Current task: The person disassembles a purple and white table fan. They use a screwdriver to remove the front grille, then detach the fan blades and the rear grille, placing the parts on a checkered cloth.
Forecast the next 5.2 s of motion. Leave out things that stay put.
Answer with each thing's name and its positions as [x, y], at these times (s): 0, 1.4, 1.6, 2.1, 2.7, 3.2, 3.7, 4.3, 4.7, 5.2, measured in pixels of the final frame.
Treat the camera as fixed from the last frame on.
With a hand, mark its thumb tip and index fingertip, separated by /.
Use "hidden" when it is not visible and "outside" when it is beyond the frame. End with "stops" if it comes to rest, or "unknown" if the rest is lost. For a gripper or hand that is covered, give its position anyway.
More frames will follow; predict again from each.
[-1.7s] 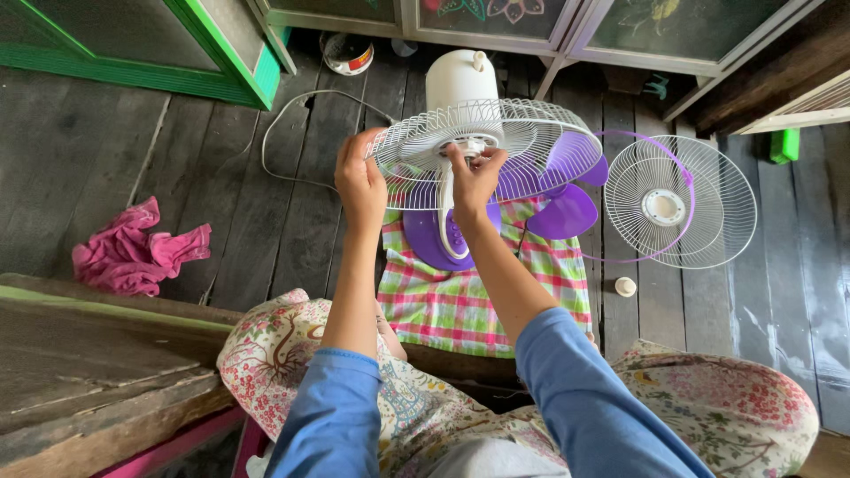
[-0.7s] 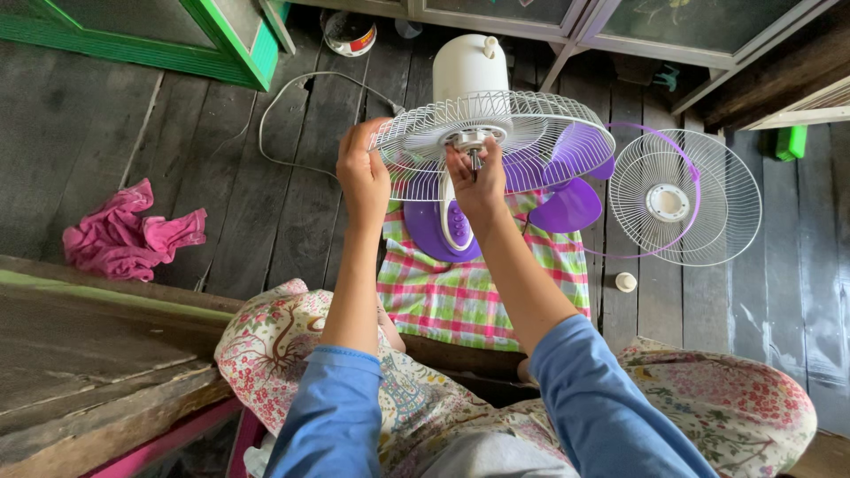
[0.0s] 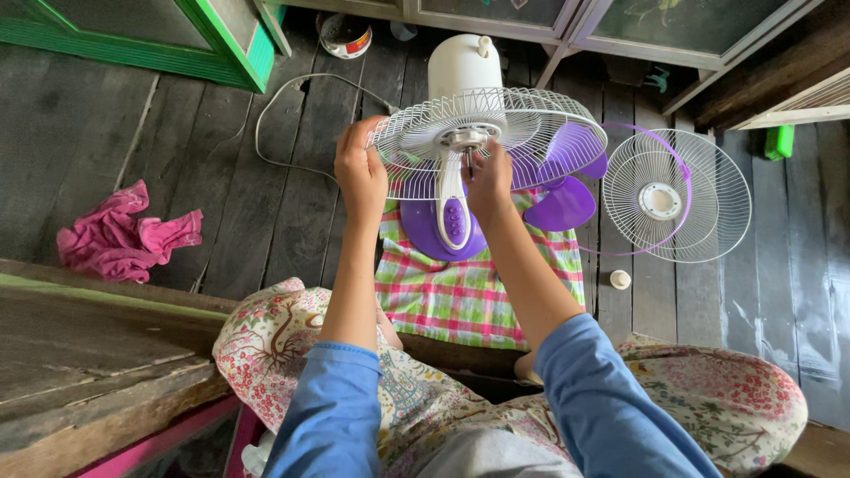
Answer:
left hand: [368, 145]/[380, 119] [366, 149]/[376, 125] [365, 148]/[375, 124] [389, 139]/[388, 121] [384, 138]/[390, 117] stops
right hand: [493, 139]/[488, 145] [490, 140]/[481, 144] [490, 138]/[480, 143] [492, 140]/[478, 145] [486, 136]/[500, 142] [490, 137]/[487, 142] [500, 138]/[494, 145] [506, 138]/[503, 146] [497, 132]/[476, 144] [509, 140]/[505, 140]

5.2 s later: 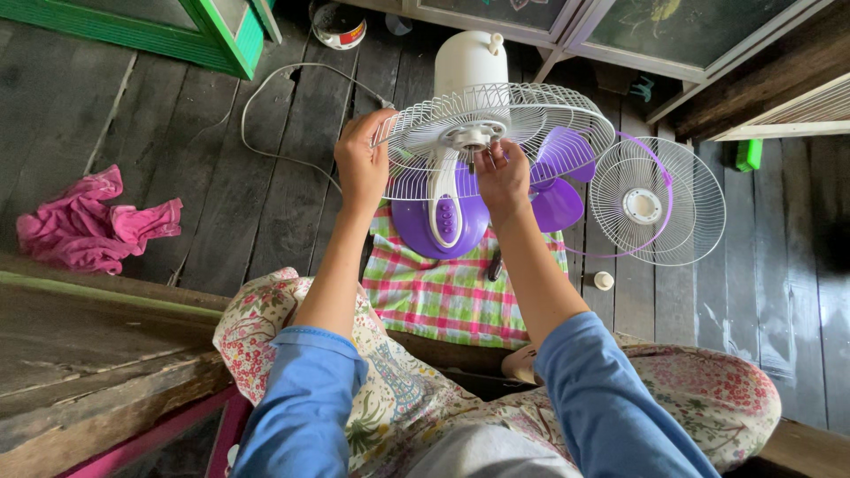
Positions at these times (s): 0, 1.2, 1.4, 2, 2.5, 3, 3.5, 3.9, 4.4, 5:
white plastic grille lock nut: [473, 138] [472, 138] [472, 138] [474, 138] [473, 139] [472, 140] [471, 145] [470, 152] [470, 148] [474, 156]
right hand: [506, 142]/[502, 142] [493, 137]/[475, 147] [492, 132]/[478, 139] [498, 134]/[471, 142] [486, 130]/[481, 133] [496, 142]/[480, 149] [494, 139]/[488, 141] [483, 139]/[473, 137] [478, 155]/[471, 131] [480, 158]/[472, 154]

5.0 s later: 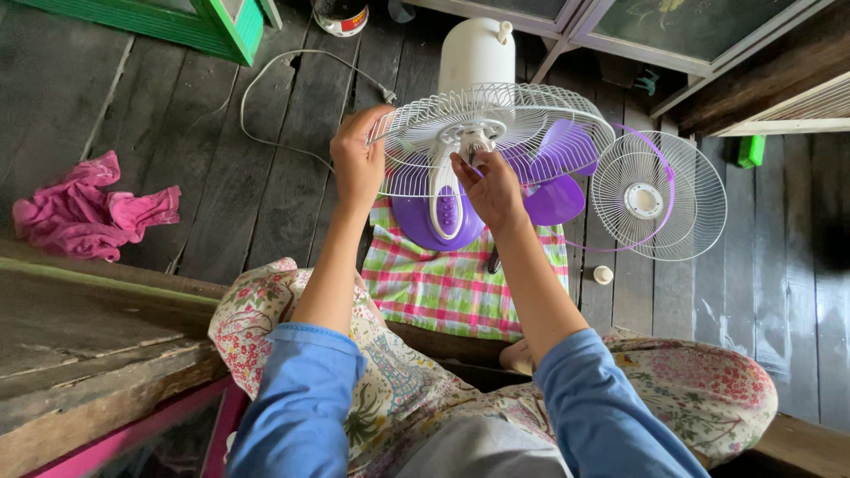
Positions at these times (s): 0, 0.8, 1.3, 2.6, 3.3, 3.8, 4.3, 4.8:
white rear fan grille with slotted hub: [482, 135] [485, 169] [502, 198] [537, 195] [510, 153] [500, 137] [502, 134] [482, 139]
white plastic grille lock nut: [474, 149] [485, 179] [517, 215] [582, 251] [570, 216] [547, 204] [551, 228] [555, 241]
left hand: [380, 130]/[387, 107] [377, 155]/[385, 140] [390, 189]/[409, 169] [466, 197]/[466, 198] [464, 194]/[464, 191] [465, 181]/[462, 179] [464, 180]/[461, 175] [444, 178]/[422, 170]
right hand: [481, 151]/[472, 147] [483, 185]/[482, 179] [512, 219]/[514, 214] [582, 252]/[585, 248] [568, 216]/[568, 215] [546, 205]/[546, 200] [547, 230]/[548, 225] [551, 243]/[553, 239]

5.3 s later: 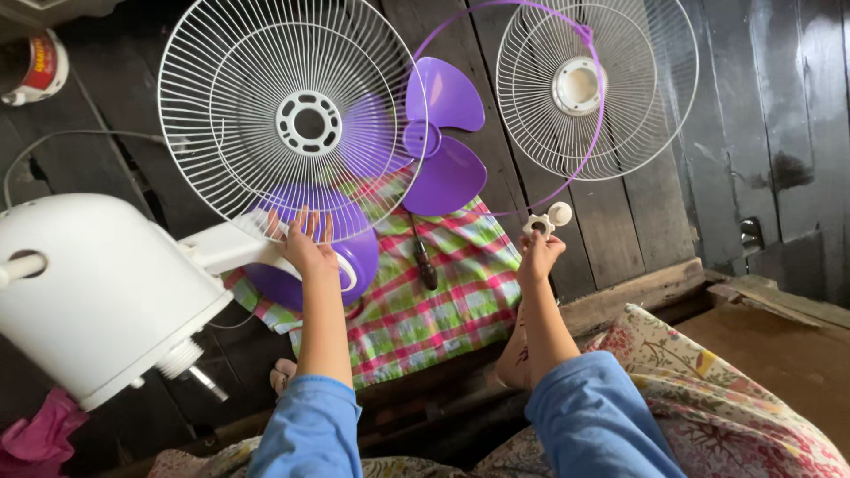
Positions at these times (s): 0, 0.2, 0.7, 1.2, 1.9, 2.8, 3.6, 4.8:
white rear fan grille with slotted hub: [308, 122] [328, 136] [337, 144] [341, 146] [356, 144] [314, 146] [312, 124] [297, 126]
white plastic grille lock nut: [538, 227] [538, 232] [492, 228] [570, 234] [579, 225] stops
white front fan grille with solid cap: [580, 85] [580, 85] [580, 85] [580, 85] [580, 85] [575, 92] [689, 114] [445, 305]
left hand: [291, 223]/[272, 212] [304, 234]/[286, 221] [310, 239]/[291, 228] [309, 243]/[293, 228] [320, 239]/[305, 223] [320, 229]/[298, 229] [331, 215]/[333, 215] [480, 363]/[469, 286]
right hand: [537, 226]/[547, 230] [535, 232]/[542, 237] [489, 232]/[493, 232] [562, 237]/[567, 249] [570, 224]/[575, 235] [609, 173]/[604, 179] [654, 182]/[665, 185] [575, 256]/[562, 249]

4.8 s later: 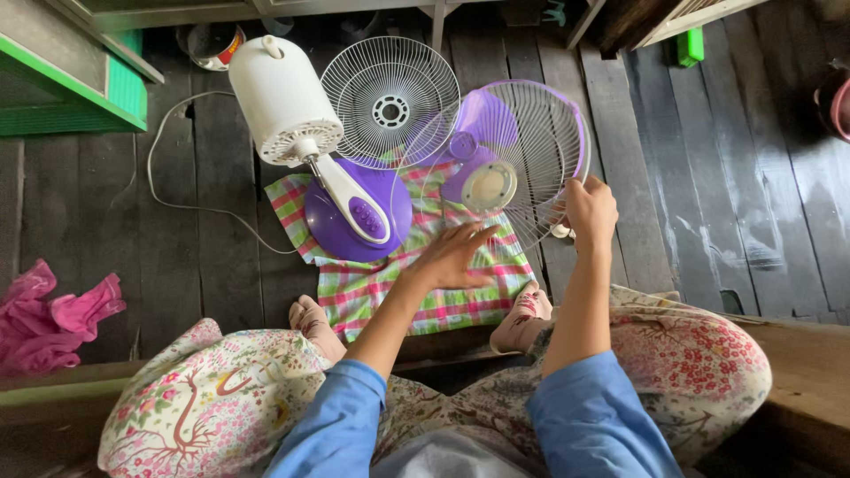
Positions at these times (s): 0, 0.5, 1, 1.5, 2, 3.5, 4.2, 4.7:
white front fan grille with solid cap: [489, 185] [434, 229] [403, 257] [389, 268] [389, 267] [415, 258] [408, 252] [411, 250]
black-handled screwdriver: [445, 234] [445, 234] [445, 234] [445, 234] [459, 241] [440, 300] [429, 294] [426, 295]
left hand: [490, 286]/[492, 227] [381, 244]/[341, 227] [318, 267]/[323, 268] [305, 272]/[316, 271] [304, 269]/[313, 267] [315, 267]/[325, 257] [308, 263]/[316, 252] [308, 263]/[318, 251]
right hand: [576, 186]/[567, 190] [517, 185]/[505, 179] [487, 184]/[462, 210] [459, 282]/[453, 272] [465, 267]/[461, 262] [475, 294]/[481, 291] [469, 291]/[473, 287] [470, 294]/[474, 288]

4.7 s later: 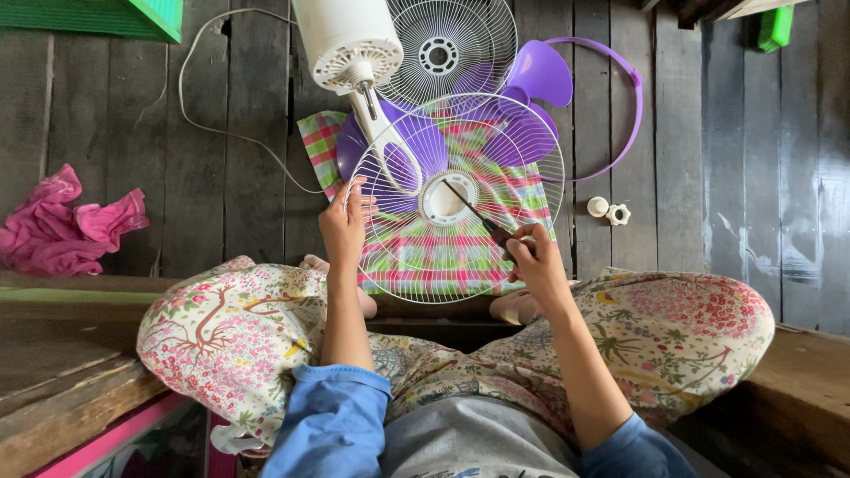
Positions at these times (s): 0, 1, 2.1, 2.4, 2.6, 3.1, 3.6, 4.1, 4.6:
left hand: [356, 185]/[365, 178] [360, 186]/[368, 177] [362, 188]/[366, 174] [364, 187]/[367, 173] [363, 187]/[366, 173] [364, 186]/[372, 177] [368, 186]/[366, 174] [372, 187]/[370, 171] [377, 189]/[373, 174]
right hand: [511, 242]/[514, 238] [513, 243]/[516, 240] [512, 241]/[509, 241] [513, 242]/[511, 241] [512, 241]/[511, 241] [496, 243]/[509, 232] [506, 240]/[495, 239] [499, 247]/[509, 229] [493, 248]/[500, 244]

